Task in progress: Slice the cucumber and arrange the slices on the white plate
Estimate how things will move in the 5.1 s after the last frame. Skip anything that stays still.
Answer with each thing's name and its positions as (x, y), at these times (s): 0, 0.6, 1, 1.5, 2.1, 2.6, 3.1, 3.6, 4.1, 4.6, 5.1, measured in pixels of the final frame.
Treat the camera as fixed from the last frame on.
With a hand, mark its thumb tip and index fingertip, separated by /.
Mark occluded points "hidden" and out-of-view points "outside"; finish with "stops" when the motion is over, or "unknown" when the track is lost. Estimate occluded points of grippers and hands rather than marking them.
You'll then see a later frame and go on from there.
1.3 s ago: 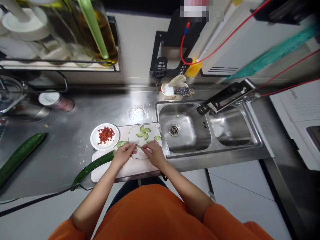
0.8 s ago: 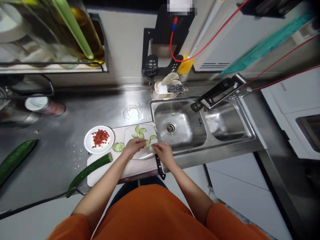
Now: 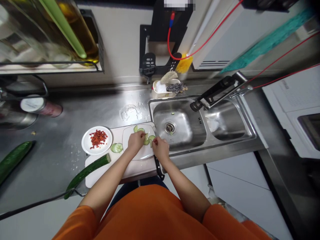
half-moon cucumber slice: hidden hidden hidden hidden hidden (118, 148) (123, 150) (134, 150) (138, 146) stops
left hand: (143, 136)/(145, 134) (145, 136)/(146, 136) (145, 136)/(145, 137) (135, 145)/(136, 144) (117, 150)/(116, 146) (116, 149)/(116, 148) (121, 150)/(119, 149) (132, 145)/(133, 148) (138, 148)/(135, 145) (137, 148)/(137, 145) (136, 148)/(137, 148)
right hand: (154, 142)/(153, 142) (153, 141)/(153, 142) (152, 142)/(152, 143) (153, 146)/(152, 147) (140, 161)/(140, 162) (138, 160)/(138, 161) (127, 148)/(125, 146) (139, 149)/(138, 149) (141, 150)/(141, 152) stops

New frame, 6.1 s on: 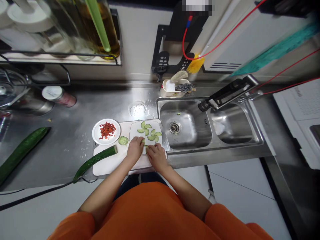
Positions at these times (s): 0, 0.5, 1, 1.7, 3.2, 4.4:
half-moon cucumber slice: hidden hidden hidden hidden (136, 144) (142, 147)
left hand: (142, 142)/(144, 139) (143, 144)/(144, 143) (144, 145)/(145, 146) (144, 145)/(146, 145) (134, 144)/(130, 146) (141, 148)/(141, 145)
right hand: (147, 151)/(146, 150) (147, 154)/(146, 150) (147, 155)/(145, 150) (148, 155)/(146, 150) (138, 142)/(135, 138) (149, 141)/(149, 142)

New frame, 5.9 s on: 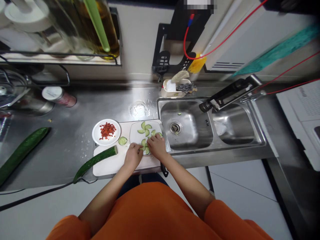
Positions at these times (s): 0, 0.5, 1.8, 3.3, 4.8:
left hand: (140, 150)/(142, 147) (140, 150)/(144, 148) (121, 141)/(120, 140) (125, 136)/(126, 140) (132, 139)/(133, 136)
right hand: (148, 142)/(149, 144) (148, 146)/(148, 147) (139, 150)/(140, 151) (133, 138)/(132, 138) (139, 134)/(139, 134)

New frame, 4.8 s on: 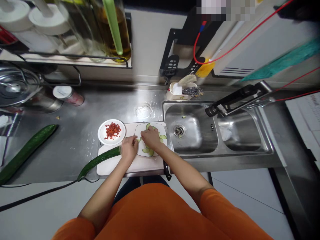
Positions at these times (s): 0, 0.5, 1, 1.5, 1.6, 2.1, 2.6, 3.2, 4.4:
half-moon cucumber slice: hidden hidden hidden hidden hidden (129, 141) (129, 141) (130, 143) (135, 140)
left hand: (136, 141)/(137, 137) (137, 141)/(137, 140) (138, 143)/(139, 142) (137, 143)/(139, 142) (133, 142)/(134, 139) (127, 141)/(128, 139) (128, 139)/(127, 137) (128, 145)/(129, 144) (137, 142)/(135, 138)
right hand: (143, 136)/(143, 136) (142, 142)/(141, 142) (143, 144)/(141, 142) (144, 144)/(141, 141) (144, 144)/(141, 141) (143, 155)/(141, 154) (142, 154)/(141, 154) (137, 150)/(136, 149) (143, 145)/(141, 143)

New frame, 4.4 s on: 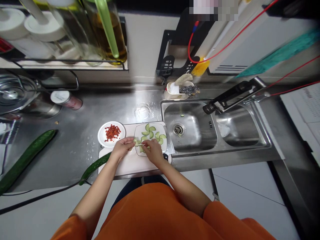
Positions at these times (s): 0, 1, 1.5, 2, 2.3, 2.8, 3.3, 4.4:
left hand: (137, 142)/(135, 139) (137, 137)/(138, 134) (138, 136)/(139, 135) (138, 136)/(139, 135) (138, 136)/(140, 136) (117, 141)/(117, 139) (110, 144)/(109, 142) (134, 141)/(135, 141)
right hand: (143, 145)/(141, 144) (144, 140)/(144, 142) (145, 141)/(144, 141) (146, 141)/(144, 141) (146, 142)/(145, 142) (164, 147)/(162, 148) (169, 154)/(167, 155) (165, 154)/(164, 155)

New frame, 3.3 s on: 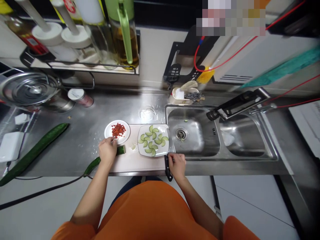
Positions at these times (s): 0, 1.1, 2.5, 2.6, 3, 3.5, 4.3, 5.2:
left hand: (115, 140)/(114, 139) (137, 140)/(138, 140) (143, 141)/(144, 141) (143, 141)/(143, 141) (143, 141)/(143, 141) (143, 141)/(144, 140) (122, 138)/(121, 138) (145, 134)/(146, 134)
right hand: (170, 156)/(169, 157) (166, 156)/(165, 157) (148, 141)/(147, 141) (146, 141)/(145, 141) (145, 141)/(144, 142) (146, 141)/(145, 141) (151, 145)/(150, 147) (156, 136)/(155, 135)

